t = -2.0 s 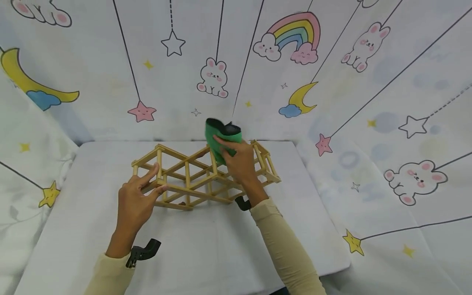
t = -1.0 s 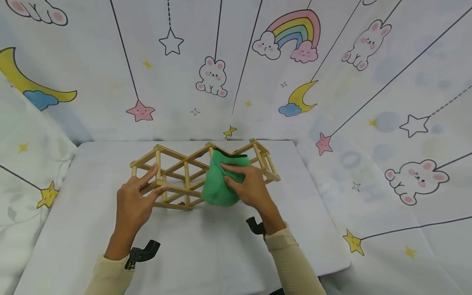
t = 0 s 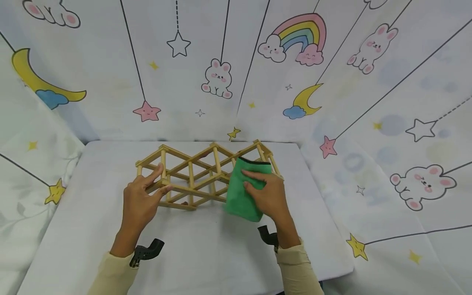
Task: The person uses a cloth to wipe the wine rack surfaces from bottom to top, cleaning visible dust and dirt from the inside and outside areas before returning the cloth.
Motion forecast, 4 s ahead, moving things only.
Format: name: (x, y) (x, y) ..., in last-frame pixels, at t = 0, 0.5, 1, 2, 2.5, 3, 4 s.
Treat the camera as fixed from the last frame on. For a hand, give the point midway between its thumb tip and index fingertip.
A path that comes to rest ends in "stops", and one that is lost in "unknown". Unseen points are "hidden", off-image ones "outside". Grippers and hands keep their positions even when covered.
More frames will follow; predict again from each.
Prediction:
green cloth with black trim: (246, 188) (200, 130) (193, 134) (189, 143) (187, 147) (189, 137) (185, 140)
right hand: (244, 174) (197, 134) (191, 141) unknown

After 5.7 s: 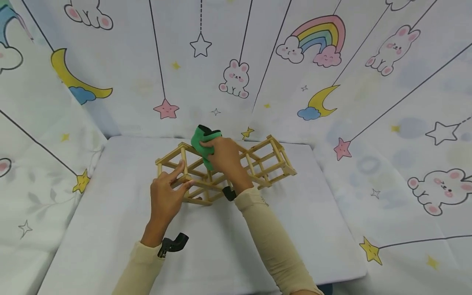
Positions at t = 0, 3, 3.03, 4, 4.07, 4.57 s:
green cloth with black trim: hidden (204, 173) (204, 173) (213, 170) (215, 168) (210, 171)

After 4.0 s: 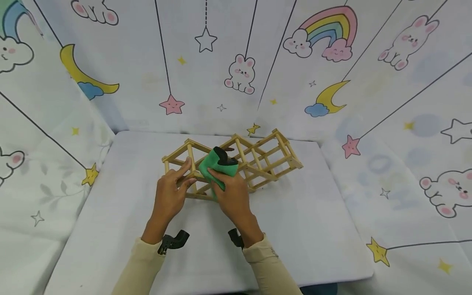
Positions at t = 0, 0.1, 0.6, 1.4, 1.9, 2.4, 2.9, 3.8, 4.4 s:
green cloth with black trim: (218, 167) (219, 165) (214, 168) (206, 133) (173, 121) (166, 150) (166, 144) (169, 146) (173, 115)
left hand: (194, 170) (195, 171) (195, 170) (193, 172) (193, 174) (169, 186) stops
right hand: (207, 174) (208, 173) (209, 174) (200, 136) (170, 128) (161, 148) (161, 140) (164, 144) (167, 123)

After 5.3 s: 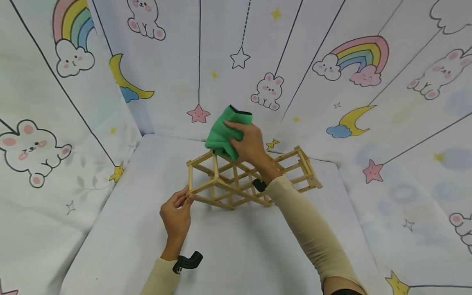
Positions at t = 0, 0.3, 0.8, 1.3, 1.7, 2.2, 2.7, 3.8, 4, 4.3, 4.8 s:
green cloth with black trim: (228, 133) (218, 156) (197, 150) (183, 150) (189, 136) (191, 137) (190, 138) (198, 136) (202, 162) (199, 153) (245, 145)
right hand: (224, 134) (218, 146) (196, 147) (181, 148) (185, 138) (186, 138) (185, 140) (197, 136) (201, 154) (199, 153) (242, 145)

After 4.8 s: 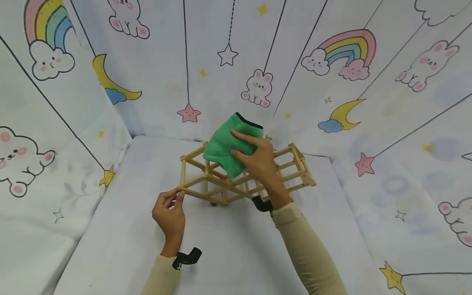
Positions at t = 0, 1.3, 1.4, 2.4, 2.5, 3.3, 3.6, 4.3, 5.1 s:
green cloth with black trim: (233, 145) (269, 229) stops
wooden lattice wine rack: (246, 172) (249, 171) (249, 171) (253, 166) (253, 166) (251, 165) (248, 168) (250, 171) (241, 171)
left hand: (180, 189) (192, 176) (196, 174) (210, 150) (209, 148) (261, 188) (268, 196) (245, 188) (219, 181)
right hand: (232, 144) (283, 225) (290, 219) (300, 179) (299, 180) (289, 202) (295, 184) (280, 190) (262, 150)

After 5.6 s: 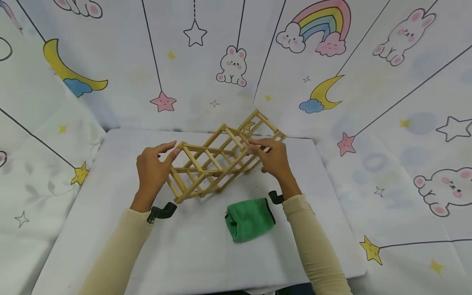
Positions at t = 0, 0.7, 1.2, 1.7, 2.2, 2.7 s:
green cloth with black trim: (250, 220) (250, 220) (250, 220) (249, 211) (242, 203) (282, 178)
left hand: (180, 148) (180, 151) (173, 143) (177, 139) stops
right hand: (253, 140) (274, 138) (278, 183) (258, 212) (246, 195) (282, 172)

